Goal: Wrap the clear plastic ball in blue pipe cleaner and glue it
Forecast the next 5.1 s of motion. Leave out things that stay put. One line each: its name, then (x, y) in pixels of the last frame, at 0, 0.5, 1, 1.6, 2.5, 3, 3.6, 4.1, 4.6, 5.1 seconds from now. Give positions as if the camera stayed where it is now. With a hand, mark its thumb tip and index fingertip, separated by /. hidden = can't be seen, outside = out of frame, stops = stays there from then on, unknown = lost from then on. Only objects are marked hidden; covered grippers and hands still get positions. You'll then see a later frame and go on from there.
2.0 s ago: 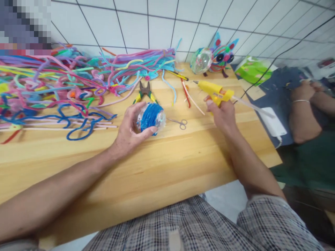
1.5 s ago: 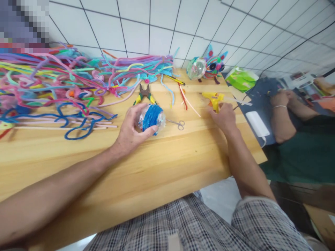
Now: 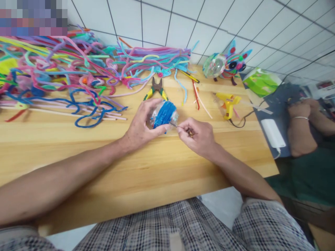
left hand: (170, 128)/(163, 101) (170, 132)/(163, 100) (168, 130)/(163, 100) (166, 128)/(162, 102) (168, 131)/(163, 101) (162, 117)/(158, 98) (165, 117)/(162, 101) (169, 125)/(164, 104) stops
right hand: (180, 129)/(181, 134) (179, 127)/(181, 133) (178, 127)/(181, 131) (178, 127)/(181, 133) (177, 128)/(179, 133) (179, 126)/(182, 130) (171, 130)/(179, 130) (170, 132)/(178, 132) (170, 133)/(178, 131) (174, 128)/(182, 126)

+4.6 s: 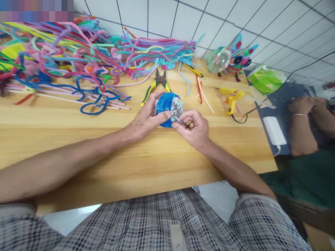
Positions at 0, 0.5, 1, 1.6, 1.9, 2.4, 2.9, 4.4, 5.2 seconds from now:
clear plastic ball wrapped in blue pipe cleaner: (169, 109) (168, 109) (164, 102) (167, 104) (168, 106) (169, 108) (168, 106) (167, 107) (167, 109)
small metal scissors: (181, 121) (186, 118) (188, 111) (190, 121) stops
left hand: (170, 115)/(166, 94) (169, 114)/(166, 94) (156, 90)/(167, 92) (164, 93)/(173, 96) (165, 95)/(173, 99) (167, 97)/(174, 100) (170, 107)/(164, 90) (168, 112)/(163, 98) (162, 100)/(171, 102)
right hand: (172, 123)/(180, 122) (177, 119)/(185, 117) (184, 110)/(186, 111) (174, 126)/(170, 113) (176, 125)/(175, 111) (178, 124)/(171, 115) (180, 123)/(170, 117) (179, 126)/(173, 115) (184, 125)/(187, 106)

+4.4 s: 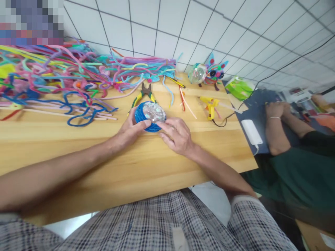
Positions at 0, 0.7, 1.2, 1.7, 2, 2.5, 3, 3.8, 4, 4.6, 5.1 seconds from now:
yellow hot glue gun: (210, 105) (210, 105) (210, 105) (210, 105) (210, 105) (210, 105) (208, 103) (176, 121) stops
left hand: (150, 121)/(147, 108) (144, 110)/(155, 111) (152, 117)/(159, 116) (152, 120)/(154, 112) (157, 130)/(146, 108) stops
right hand: (162, 132)/(155, 123) (166, 132)/(163, 116) (161, 133)/(153, 124) (163, 134)/(156, 125) (194, 118)/(194, 113) (209, 114)/(216, 110) (204, 108)/(205, 109) (176, 134)/(176, 133) (175, 136)/(176, 134) (177, 132)/(177, 133) (175, 133)/(176, 134)

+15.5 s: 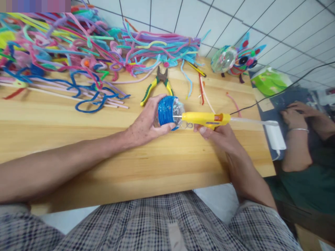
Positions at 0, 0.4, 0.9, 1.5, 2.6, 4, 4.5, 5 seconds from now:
left hand: (175, 130)/(169, 97) (175, 130)/(171, 97) (175, 131)/(170, 97) (174, 130)/(170, 97) (174, 132)/(171, 97) (173, 131)/(176, 99) stops
right hand: (197, 128)/(197, 130) (197, 127)/(197, 129) (201, 126)/(198, 129) (201, 125)/(199, 130) (197, 128)/(197, 130) (201, 125)/(200, 132) (199, 125)/(198, 131) (204, 126)/(200, 131)

